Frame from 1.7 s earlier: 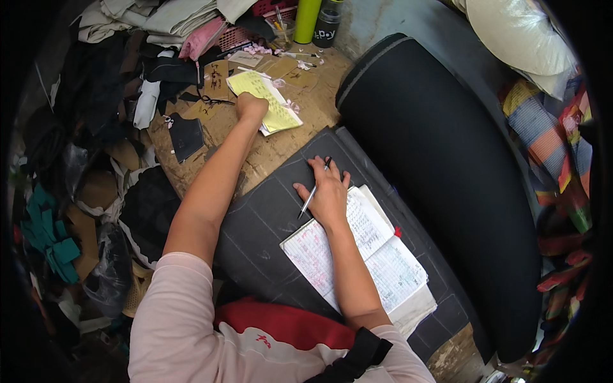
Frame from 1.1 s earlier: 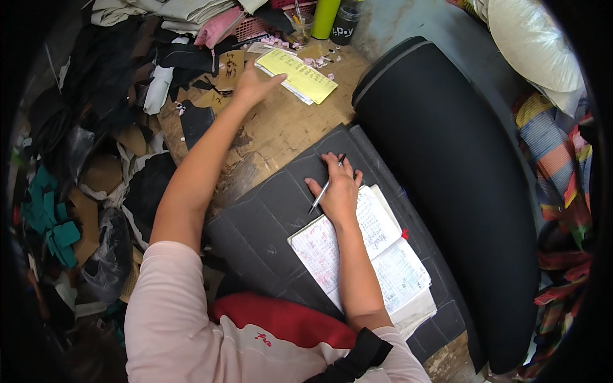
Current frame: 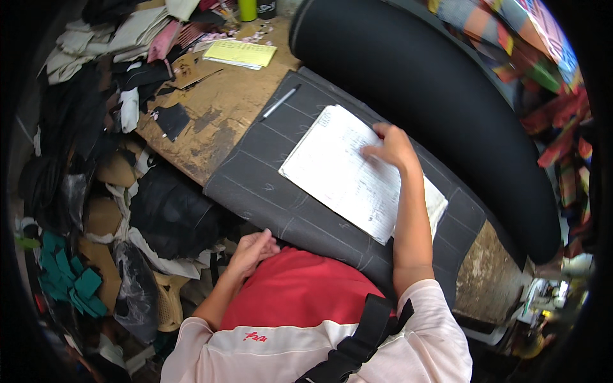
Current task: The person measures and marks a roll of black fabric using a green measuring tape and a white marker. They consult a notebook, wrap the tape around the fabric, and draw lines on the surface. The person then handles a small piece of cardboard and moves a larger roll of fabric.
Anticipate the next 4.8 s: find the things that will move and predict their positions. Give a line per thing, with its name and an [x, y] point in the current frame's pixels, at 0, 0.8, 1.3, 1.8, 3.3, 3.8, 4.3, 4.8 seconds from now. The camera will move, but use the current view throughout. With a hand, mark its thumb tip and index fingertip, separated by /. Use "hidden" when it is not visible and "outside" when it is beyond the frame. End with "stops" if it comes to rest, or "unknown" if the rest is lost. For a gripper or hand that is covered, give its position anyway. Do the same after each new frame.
ballpoint pen: [280, 102] [245, 90] [221, 96] [238, 97] stops
notebook with red cover: [343, 172] [351, 174] [351, 176] [349, 173] [214, 69] stops
chalk-marked dark gray fabric: [321, 213] [321, 213] [321, 213] [321, 213] [349, 219] [352, 214] [343, 224] [396, 208]
folded white cloth: [434, 203] [434, 203] [434, 203] [434, 203] [434, 203] [386, 185] [388, 201] [436, 242]
left hand: [272, 233]/[274, 242] [243, 103]/[239, 100] [246, 99]/[239, 94] [309, 139]/[292, 118] [255, 234]/[255, 236] [229, 177]/[229, 167] [229, 182]/[226, 172] [327, 271]/[361, 270]
right hand: [364, 153]/[376, 127] [384, 182]/[401, 155] [385, 184]/[395, 151] [378, 191]/[391, 154] [370, 297]/[386, 268] [360, 220]/[368, 189] [361, 211]/[358, 187] [351, 228]/[356, 204]

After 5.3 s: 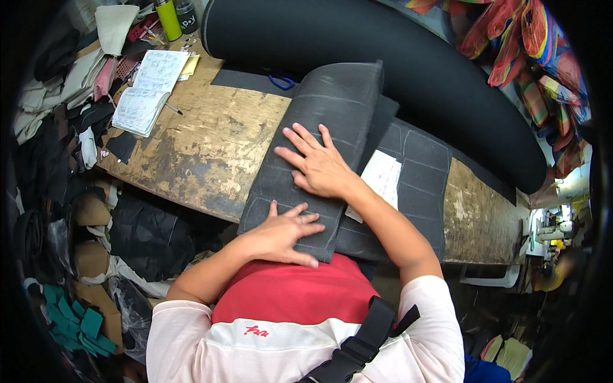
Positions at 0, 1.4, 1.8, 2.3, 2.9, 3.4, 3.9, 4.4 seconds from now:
chalk-marked dark gray fabric: [345, 168] [349, 180] [355, 181] [351, 171] [340, 149] [314, 160] [323, 167] [325, 157]
folded white cloth: [380, 179] [338, 179] [351, 181] [338, 171] stops
left hand: [312, 267]/[316, 228] [312, 88]/[327, 60] [285, 240]/[314, 226] [278, 205]/[279, 191] [286, 158]/[278, 158] [278, 228]/[272, 191] [286, 193]/[274, 185] [282, 190]/[271, 160]
right hand: [300, 173]/[280, 149] [372, 114]/[381, 103] [393, 123]/[405, 101] [387, 129]/[394, 118] [372, 239]/[405, 184] [385, 245]/[374, 214] [375, 248]/[373, 223] [362, 242]/[353, 210]

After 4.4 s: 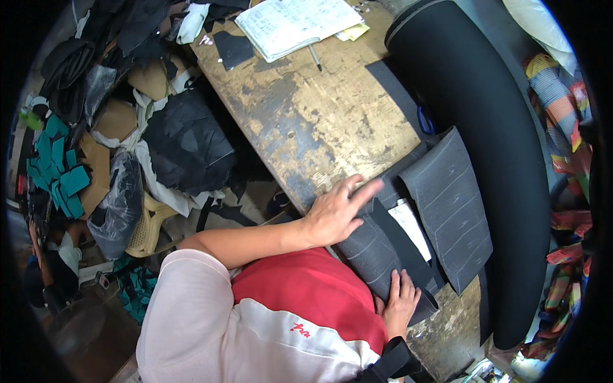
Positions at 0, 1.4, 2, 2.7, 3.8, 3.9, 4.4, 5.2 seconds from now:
chalk-marked dark gray fabric: [420, 225] [440, 226] [419, 236] [384, 219] [369, 176] [369, 175] [322, 162] [310, 153]
left hand: [366, 221]/[379, 191] [432, 236]/[457, 218] [366, 210]/[376, 191] [321, 195]/[310, 191] [442, 154]/[410, 151] [441, 171]/[411, 159] [355, 171]/[351, 141] [343, 164]/[336, 141]
right hand: [378, 299]/[395, 272] [389, 277]/[411, 255] [414, 270]/[401, 260] [359, 270]/[373, 231] [403, 158]/[404, 150] [404, 161]/[405, 157] [346, 137]/[361, 146] [312, 54]/[305, 30]

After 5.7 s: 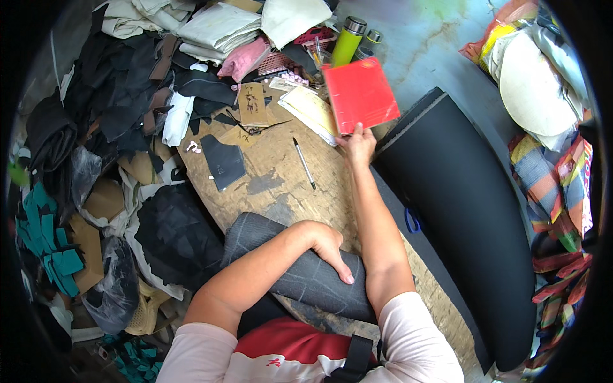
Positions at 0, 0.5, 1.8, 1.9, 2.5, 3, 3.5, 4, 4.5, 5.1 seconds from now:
notebook with red cover: [361, 95] [327, 102] [311, 114] stops
chalk-marked dark gray fabric: [306, 273] [305, 274] [288, 292] [287, 293] [247, 228] [249, 205] [248, 203] [249, 209] [252, 210] [334, 315]
green plastic strip: hidden hidden hidden hidden [152, 166] [157, 170] [156, 169] [149, 185] [59, 223] [344, 129]
tangle of white string: hidden hidden hidden hidden hidden hidden hidden hidden [107, 241] [297, 271]
left hand: [345, 284]/[325, 255] [344, 286]/[324, 255] [327, 328]/[334, 276] [328, 328]/[334, 278] [159, 182]/[153, 180] [163, 175]/[151, 171] [156, 171]/[161, 174] [138, 167]/[143, 169] [59, 243]/[66, 242] [463, 182]/[461, 185]
right hand: [360, 121]/[352, 121] [328, 130]/[339, 124] [345, 331]/[350, 265] [344, 331]/[349, 269] [290, 268]/[306, 216] [281, 246]/[303, 209] [279, 245]/[301, 208] [279, 236]/[296, 204] [275, 225]/[291, 196] [356, 330]/[364, 287]

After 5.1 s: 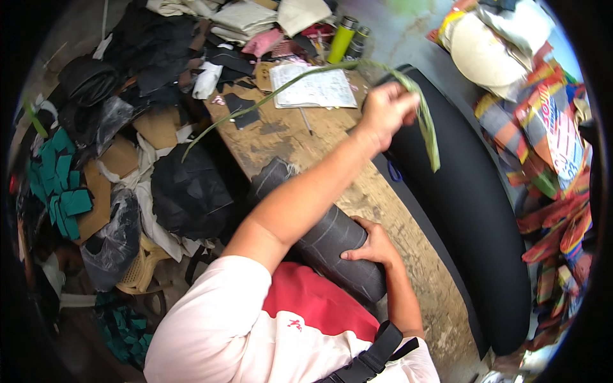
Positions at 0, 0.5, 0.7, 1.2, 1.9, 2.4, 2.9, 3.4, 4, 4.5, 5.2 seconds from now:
chalk-marked dark gray fabric: [326, 237] [336, 234] [336, 234] [336, 234] [336, 234] [336, 234] [336, 234] [336, 234] [320, 221] [320, 221] [317, 242]
green plastic strip: [330, 67] [343, 136] [350, 145] [380, 142] [392, 162] [393, 154] [433, 209] [425, 232] [412, 265] [417, 253] [423, 280]
green plastic strip: hidden hidden hidden hidden hidden hidden [405, 174] [367, 140] [177, 88] [232, 56] [248, 88]
left hand: [413, 100]/[413, 102] [410, 186]/[411, 184] [406, 171]/[405, 169] [388, 150]/[387, 146] [395, 176]/[400, 161] [394, 174]/[396, 161] [350, 134]/[347, 126] [331, 116]/[312, 105] [159, 24]/[162, 17] [286, 75]/[285, 53] [315, 237]/[328, 218]
right hand: [346, 255]/[353, 218] [427, 192]/[430, 194] [422, 200]/[427, 194] [437, 239]/[455, 239] [395, 183]/[393, 184] [393, 177]/[393, 179] [492, 302]/[494, 298] [504, 336]/[509, 332] [345, 279]/[376, 244] [348, 280]/[378, 244] [385, 280]/[398, 266]

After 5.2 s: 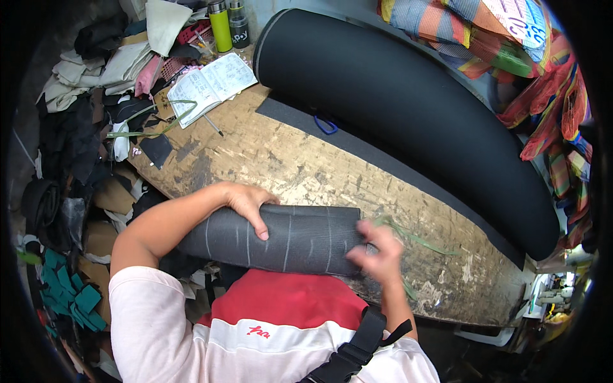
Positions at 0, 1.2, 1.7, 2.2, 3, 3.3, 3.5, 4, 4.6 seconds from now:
chalk-marked dark gray fabric: [273, 237] [286, 228] [277, 238] [262, 223] [263, 238] [267, 235] [267, 234] [273, 234] [270, 228]
green plastic strip: [402, 233] [223, 189] [300, 227] [215, 196] [258, 228] [254, 208] [275, 209] [294, 212] [283, 208]
left hand: [259, 239]/[274, 207] [272, 228]/[273, 200] [270, 195]/[255, 209] [243, 186]/[244, 205] [284, 222]/[270, 199] [284, 220]/[282, 214] [286, 221]/[289, 210] [280, 216]/[281, 210] [271, 204]/[278, 199]
right hand: [358, 250]/[367, 228] [340, 280]/[338, 273] [289, 216]/[281, 198] [274, 205]/[267, 203] [257, 221]/[250, 215] [266, 222]/[256, 208] [282, 221]/[271, 184] [317, 215]/[315, 208] [304, 258]/[298, 239]

